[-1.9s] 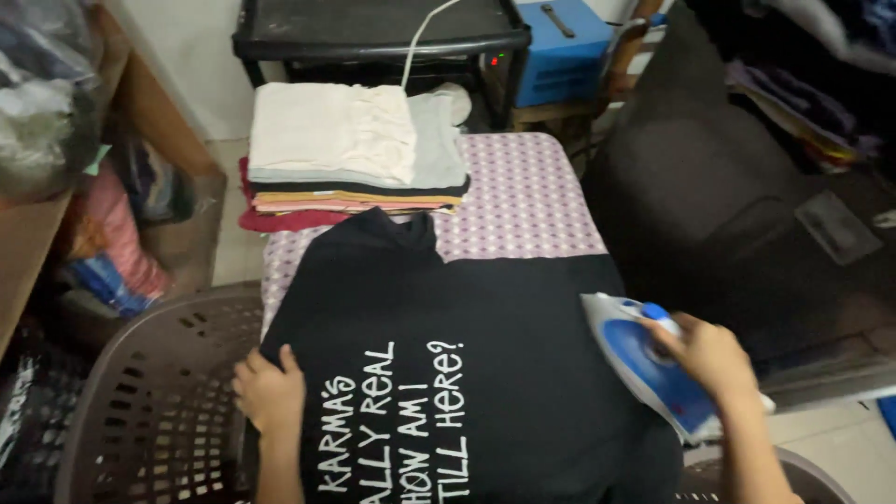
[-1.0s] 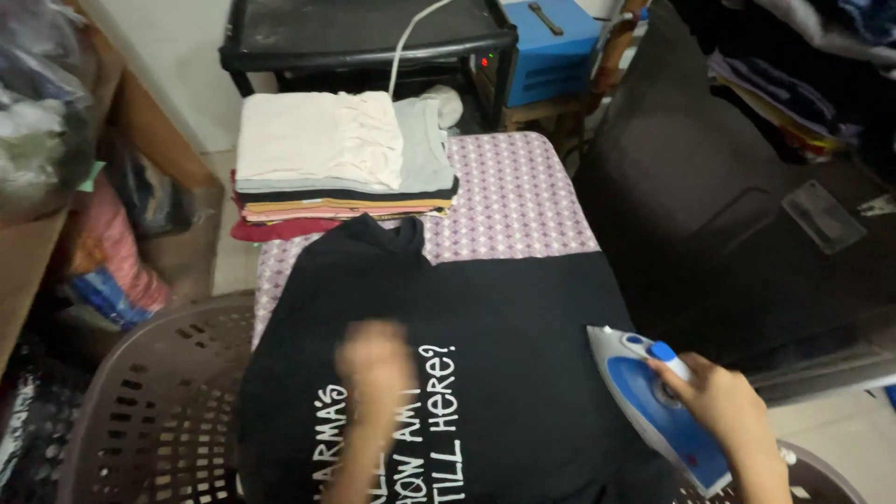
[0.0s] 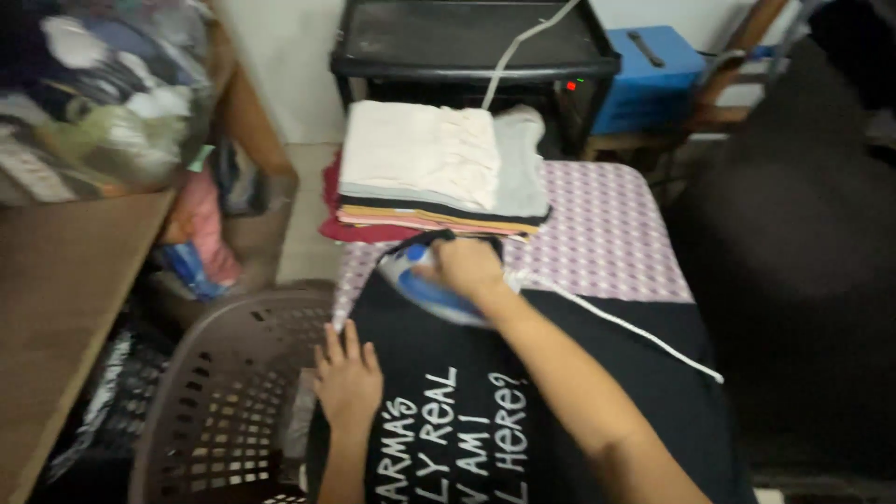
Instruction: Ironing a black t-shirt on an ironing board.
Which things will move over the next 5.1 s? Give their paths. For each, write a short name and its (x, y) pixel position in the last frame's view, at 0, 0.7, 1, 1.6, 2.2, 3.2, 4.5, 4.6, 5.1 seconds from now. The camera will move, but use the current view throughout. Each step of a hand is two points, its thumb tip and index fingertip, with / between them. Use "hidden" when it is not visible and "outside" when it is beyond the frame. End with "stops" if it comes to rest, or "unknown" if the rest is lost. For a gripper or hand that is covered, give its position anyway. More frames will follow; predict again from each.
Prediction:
blue and white steam iron: (437, 284) (422, 293) (503, 406) (683, 411) (706, 428) (722, 458) (749, 417) (666, 358) (443, 294)
black t-shirt with white lettering: (518, 392) (516, 394) (530, 394) (530, 411) (530, 411) (523, 406) (525, 421) stops
left hand: (369, 346)/(348, 323) (342, 351)/(329, 335) (343, 352)/(334, 341) (519, 369)/(508, 336) (406, 333)/(385, 309) (410, 314)/(395, 288) (499, 319)/(492, 299) (441, 287)/(425, 269) (376, 354)/(369, 354)
right hand: (416, 271)/(445, 259) (395, 280)/(429, 270) (492, 401)/(516, 377) (678, 377)/(710, 386) (693, 383)/(718, 391) (730, 443)/(764, 445) (753, 400)/(779, 389) (664, 345)/(684, 322) (420, 279)/(445, 266)

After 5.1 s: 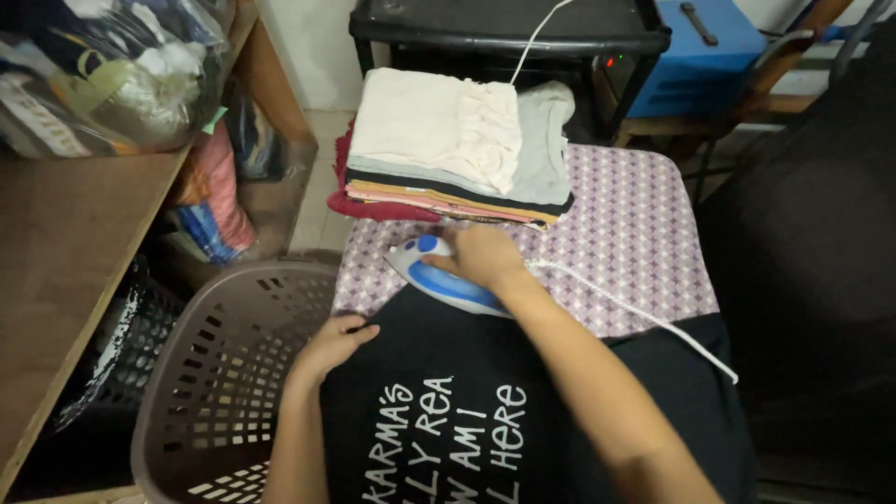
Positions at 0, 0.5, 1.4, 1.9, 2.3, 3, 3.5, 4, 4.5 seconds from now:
blue and white steam iron: (448, 277) (511, 311) (758, 471) (499, 348) (582, 372) (455, 468) (723, 488) (675, 339) outside
black t-shirt with white lettering: (525, 406) (525, 406) (525, 410) (540, 417) (519, 399) (529, 397) (523, 401) (507, 405) (523, 415)
left hand: (378, 331)/(371, 330) (381, 324)/(376, 333) (456, 267)/(442, 253) (408, 192)/(417, 183) (410, 248)/(397, 223) (358, 291)/(351, 283) (352, 285)/(347, 281) stops
right hand: (425, 260)/(453, 248) (493, 304)/(515, 286) (769, 467)/(792, 441) (485, 341)/(517, 323) (567, 351)/(595, 337) (449, 497)/(466, 489) (719, 461)/(761, 469) (672, 294)/(701, 304) outside

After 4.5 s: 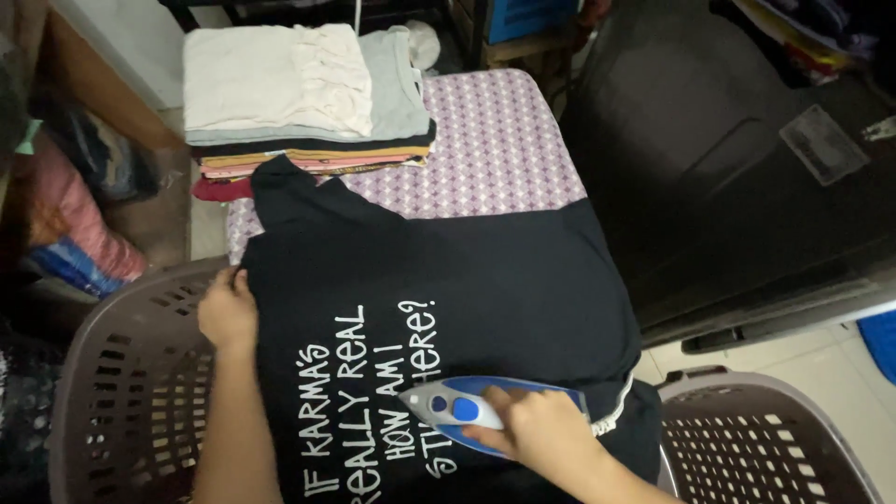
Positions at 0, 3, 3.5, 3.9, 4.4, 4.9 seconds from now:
blue and white steam iron: (490, 410) (516, 107) stops
black t-shirt with white lettering: (448, 343) (425, 327) (427, 342) (414, 348) (432, 349) (433, 331)
left hand: (239, 274)/(234, 267) (215, 394)/(201, 401) unknown
right hand: (471, 428)/(498, 399) (583, 310)/(596, 300) (624, 367)/(628, 359) (626, 409)/(641, 396) (443, 348)/(437, 312) (529, 224)/(568, 177)

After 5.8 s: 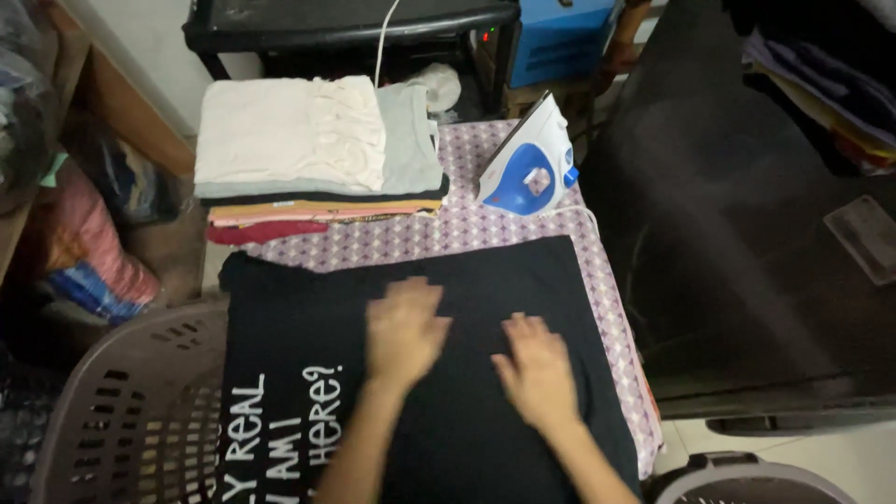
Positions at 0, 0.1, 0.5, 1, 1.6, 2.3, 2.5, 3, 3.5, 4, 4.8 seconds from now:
black t-shirt with white lettering: (427, 381) (427, 381) (427, 381) (427, 381) (427, 381) (412, 406) (414, 407) (426, 401) (422, 390) stops
left hand: (440, 321)/(435, 290) (372, 333)/(358, 304) (410, 415)/(398, 376) (418, 373)/(407, 338) (404, 361)/(386, 329) (490, 453)/(485, 417) (588, 469)/(599, 431) (415, 337)/(401, 307) (420, 377)/(403, 342) (342, 301)/(317, 280) (398, 403)/(367, 368)
right hand: (501, 354)/(508, 321) (532, 361)/(545, 324) (437, 447)/(431, 401) (440, 397)/(437, 354) (434, 376)/(442, 336) (609, 478)/(615, 469) (641, 488)/outside (634, 495)/(649, 501) (470, 390)/(475, 352) (499, 268)/(512, 243) (459, 408)/(467, 363)

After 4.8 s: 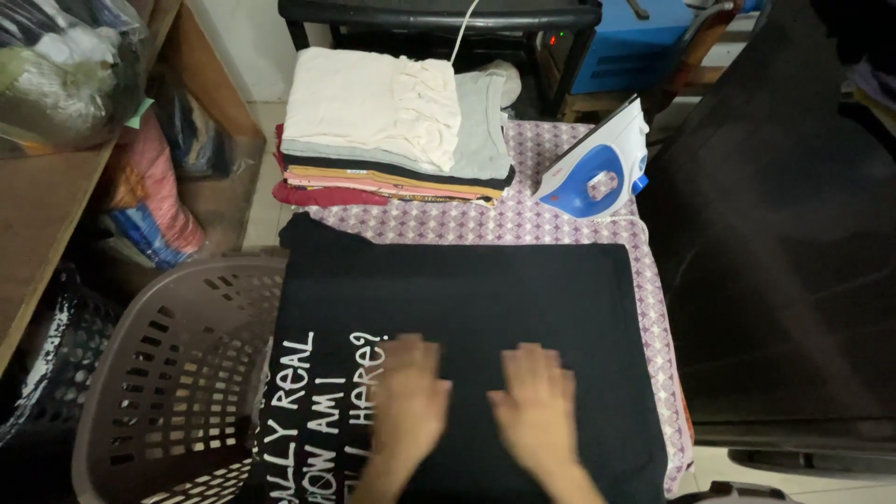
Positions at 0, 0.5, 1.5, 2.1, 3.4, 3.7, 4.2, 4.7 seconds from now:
blue and white steam iron: (595, 168) (595, 168) (591, 173) (611, 417) (495, 392) (473, 412) (596, 331) (584, 357)
left hand: (441, 379)/(417, 341) (374, 281)/(363, 255) (581, 463)/(587, 412) (405, 314)/(385, 283) (316, 356)/(306, 333) (325, 360)/(305, 332) (327, 360)/(304, 332) (496, 395)/(483, 355)
right hand: (499, 394)/(513, 352) (547, 267)/(565, 245) (598, 182)/(623, 177) (608, 383)/(651, 386) (489, 407)/(495, 363) (461, 422)/(476, 381) (583, 287)/(623, 292) (573, 303)/(603, 313)

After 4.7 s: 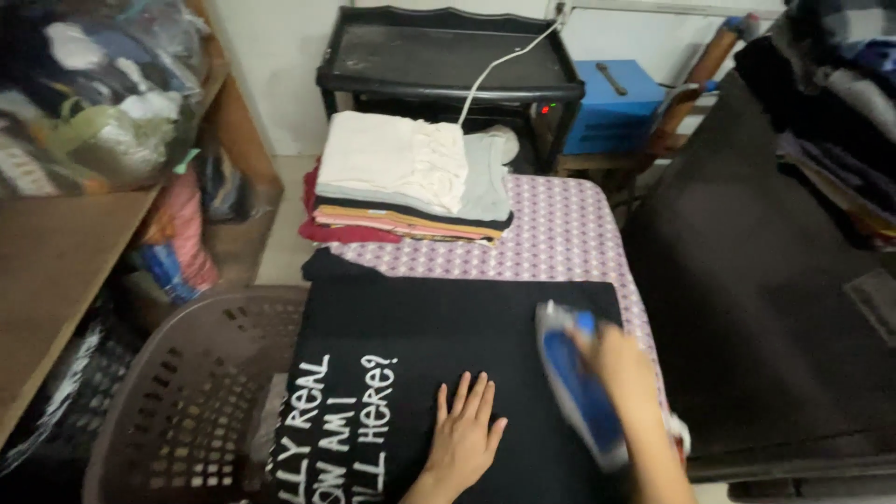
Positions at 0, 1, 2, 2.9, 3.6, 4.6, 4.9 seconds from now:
blue and white steam iron: (581, 382) (564, 387) (606, 418) (602, 441) (615, 225) (691, 288) (686, 248)
left hand: (500, 419)/(488, 381) (356, 389)/(326, 366) (398, 394)/(383, 370) (432, 330)/(411, 302) (494, 400)/(485, 360) (459, 345)/(442, 315) (460, 346)/(442, 316)
right hand: (569, 332)/(597, 343) (545, 346)/(571, 344) (590, 385)/(629, 383) (594, 406)/(628, 416) (620, 215)/(637, 198) (709, 281)/(725, 274) (698, 250)/(720, 243)

